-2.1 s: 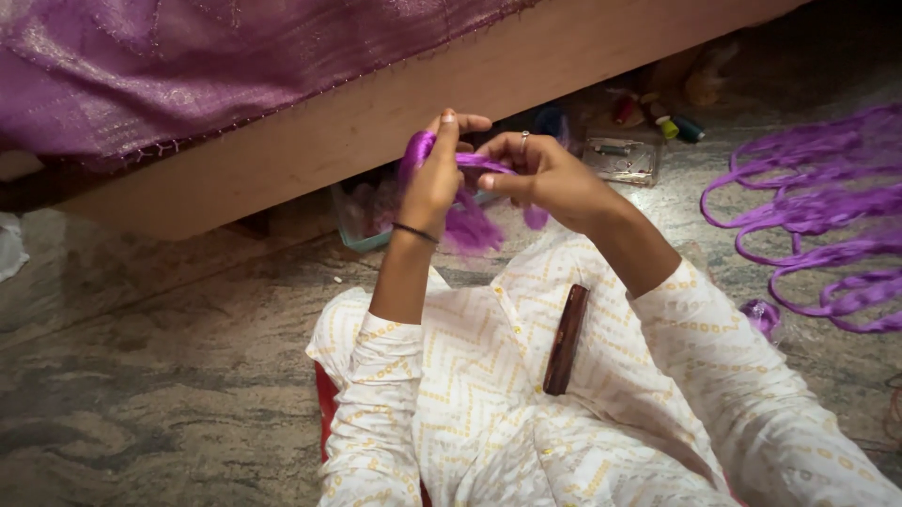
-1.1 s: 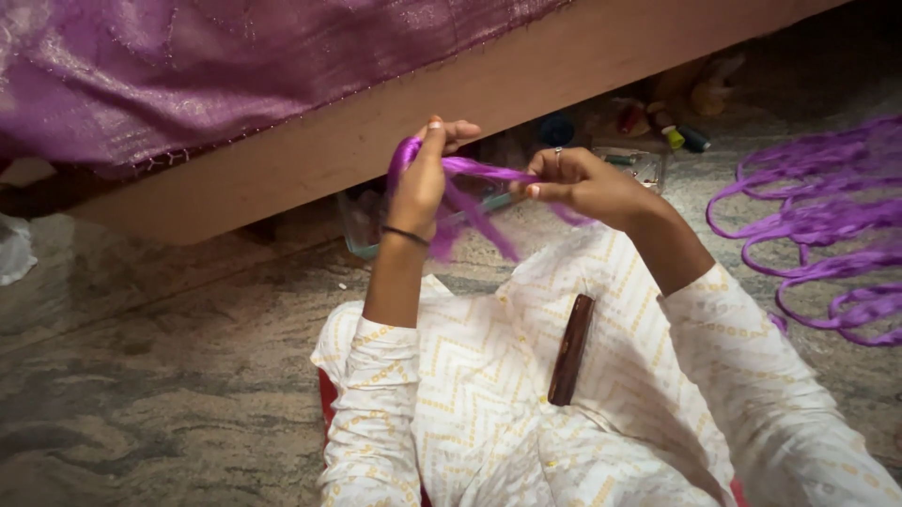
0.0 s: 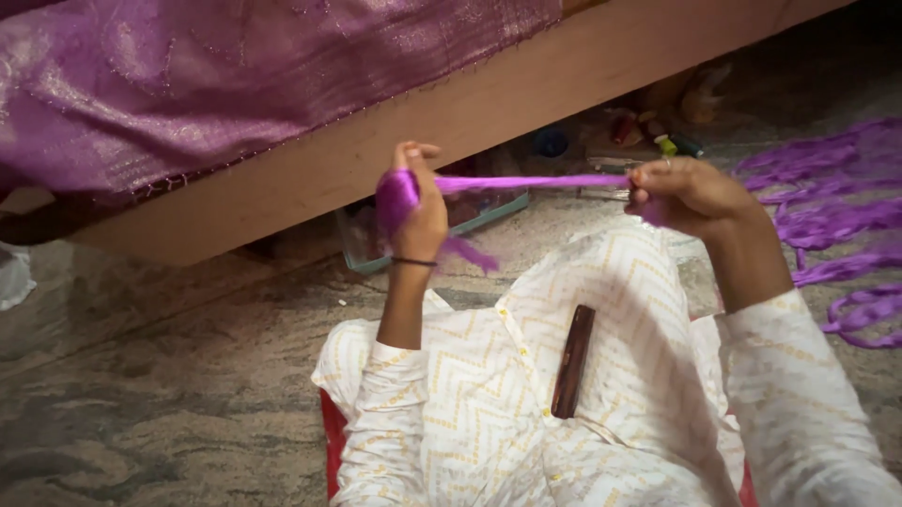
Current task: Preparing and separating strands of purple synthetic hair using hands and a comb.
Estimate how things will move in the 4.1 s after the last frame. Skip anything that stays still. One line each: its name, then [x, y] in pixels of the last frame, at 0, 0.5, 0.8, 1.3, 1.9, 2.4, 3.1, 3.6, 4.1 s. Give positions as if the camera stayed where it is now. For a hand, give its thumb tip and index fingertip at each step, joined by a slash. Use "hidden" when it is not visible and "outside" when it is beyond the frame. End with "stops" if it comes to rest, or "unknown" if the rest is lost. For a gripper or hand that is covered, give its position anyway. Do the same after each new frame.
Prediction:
purple synthetic hair bundle: [423, 194] [446, 226] [446, 230] [471, 258] [624, 287] [612, 278] [613, 291] [576, 280] [557, 292]
thin purple synthetic hair strand: hidden hidden hidden hidden [701, 205] [694, 222] [756, 209] [764, 207] [731, 240]
left hand: [418, 147]/[441, 154] [433, 166]/[447, 164] [450, 172]/[465, 174] [472, 214]/[492, 221] [597, 312]/[626, 328] [573, 289]/[597, 303] [584, 315]/[597, 322] [538, 307]/[550, 312] [514, 324]/[523, 325]
right hand: [639, 180]/[634, 186] [624, 256]/[625, 246] [502, 251]/[491, 238] [568, 281]/[557, 296] [751, 170]/[744, 170] [759, 170]/[746, 177] [878, 171]/[860, 176] [841, 189]/[816, 202] [813, 215]/[808, 223]

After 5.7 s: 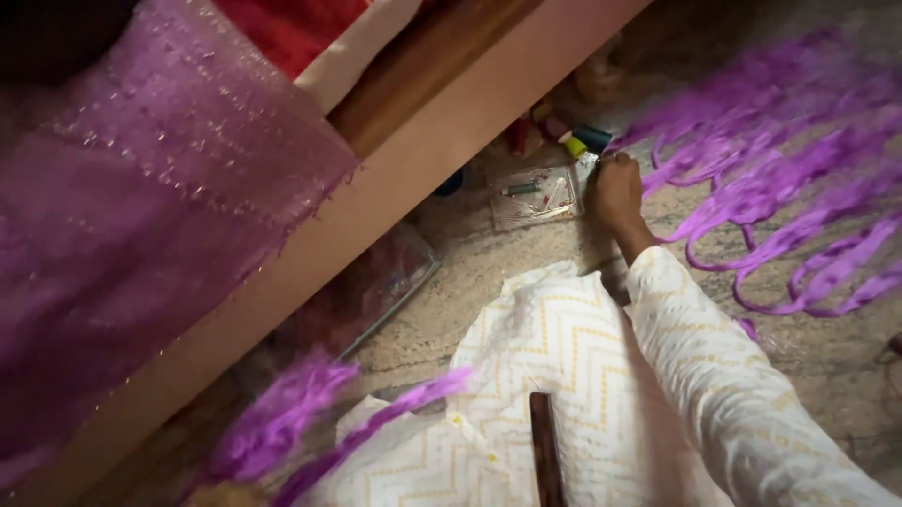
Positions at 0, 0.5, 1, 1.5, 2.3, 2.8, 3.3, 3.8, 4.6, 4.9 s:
purple synthetic hair bundle: hidden [342, 400] [397, 384] [391, 421] [492, 363] [460, 397] [449, 401] [462, 391] [477, 393] [490, 384]
thin purple synthetic hair strand: [676, 115] [608, 161] stops
dark brown comb: [545, 451] [545, 451] [545, 451] [545, 451] [545, 451] [500, 445] [509, 475] [548, 346] [557, 311] [563, 292]
right hand: [601, 165]/[602, 165] [418, 423]/[395, 386] [511, 378]/[509, 385] [397, 384]/[407, 376] [590, 324]/[578, 298] [473, 459]/[462, 419] [494, 493]/[500, 426] [548, 386]/[531, 359] [543, 342]/[534, 311] [551, 320]/[546, 303]

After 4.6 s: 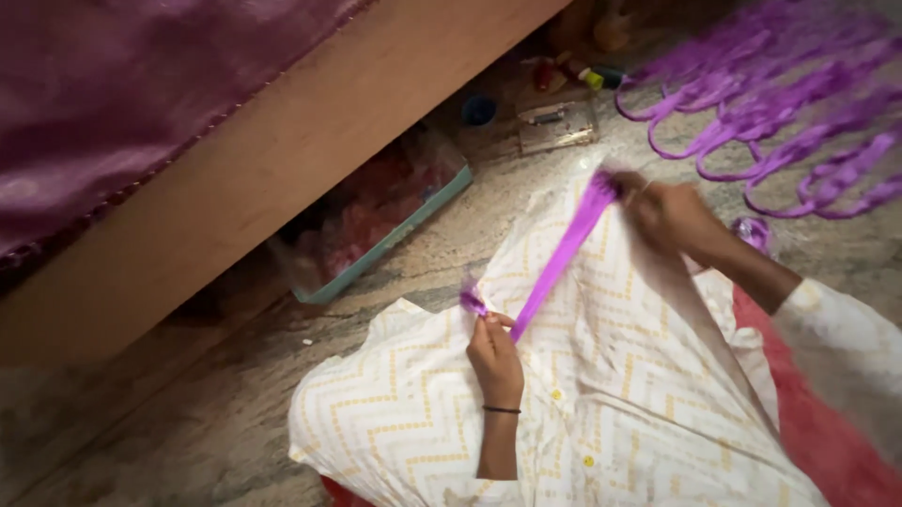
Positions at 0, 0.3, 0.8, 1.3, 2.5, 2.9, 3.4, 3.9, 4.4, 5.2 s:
purple synthetic hair bundle: [554, 268] [562, 267] [548, 265] [554, 261] [553, 260] [551, 254] [551, 263] [547, 265] [532, 268] [539, 272]
dark brown comb: [627, 200] [631, 186] [693, 171] [643, 195] [663, 158] [668, 171] [683, 177] [618, 226] [600, 231] [569, 221]
left hand: [486, 320]/[506, 326] [485, 322]/[504, 331] [456, 331]/[475, 334] [460, 328]/[475, 332] [454, 333]/[468, 339] [450, 336]/[462, 338] [451, 332]/[460, 334] [477, 342]/[474, 349] [476, 344]/[475, 348] [483, 347]/[484, 354]
right hand: [628, 205]/[614, 184] [630, 194]/[622, 184] [671, 143]/[661, 142] [636, 206]/[637, 195] [664, 197]/[659, 163] [669, 193]/[658, 175] [683, 201]/[673, 186] [632, 216]/[618, 202] [627, 274]/[603, 239] [593, 232]/[571, 211]

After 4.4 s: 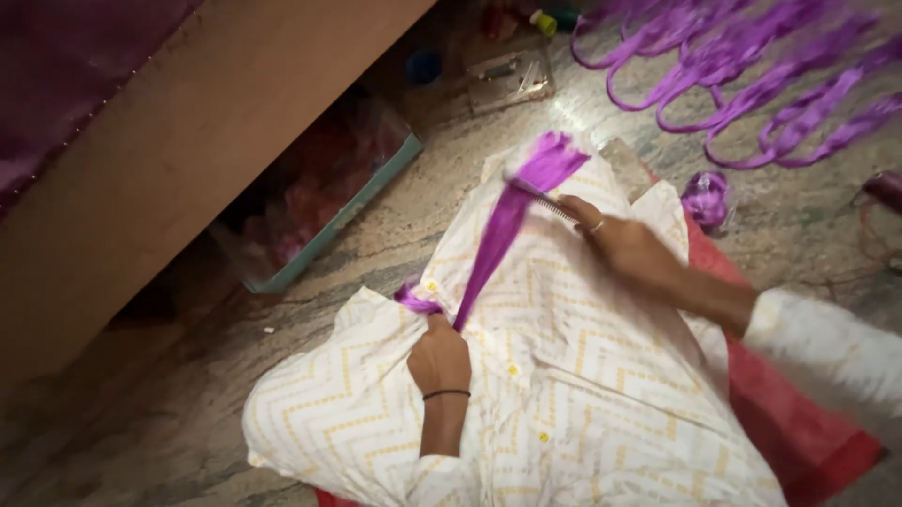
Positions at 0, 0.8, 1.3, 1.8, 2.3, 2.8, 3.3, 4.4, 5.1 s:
purple synthetic hair bundle: [493, 245] [500, 249] [512, 250] [507, 254] [514, 253] [512, 255] [511, 249] [512, 246] [517, 244]
dark brown comb: [552, 206] [519, 198] [575, 145] [544, 217] [605, 160] [553, 167] [552, 158] [571, 170] [591, 119]
left hand: [441, 330]/[441, 333] [447, 333]/[449, 339] [451, 328]/[451, 334] [441, 327]/[443, 334] [429, 331]/[422, 325] [440, 338]/[438, 342] [446, 333]/[445, 336] [448, 335]/[452, 341] [451, 338]/[455, 346]
right hand: [584, 249]/[557, 214] [544, 207]/[520, 186] [579, 163]/[579, 168] [579, 199]/[566, 191] [620, 175]/[627, 169] [593, 164]/[594, 156] [578, 157]/[580, 147] [588, 157]/[584, 151] [600, 155]/[600, 148]

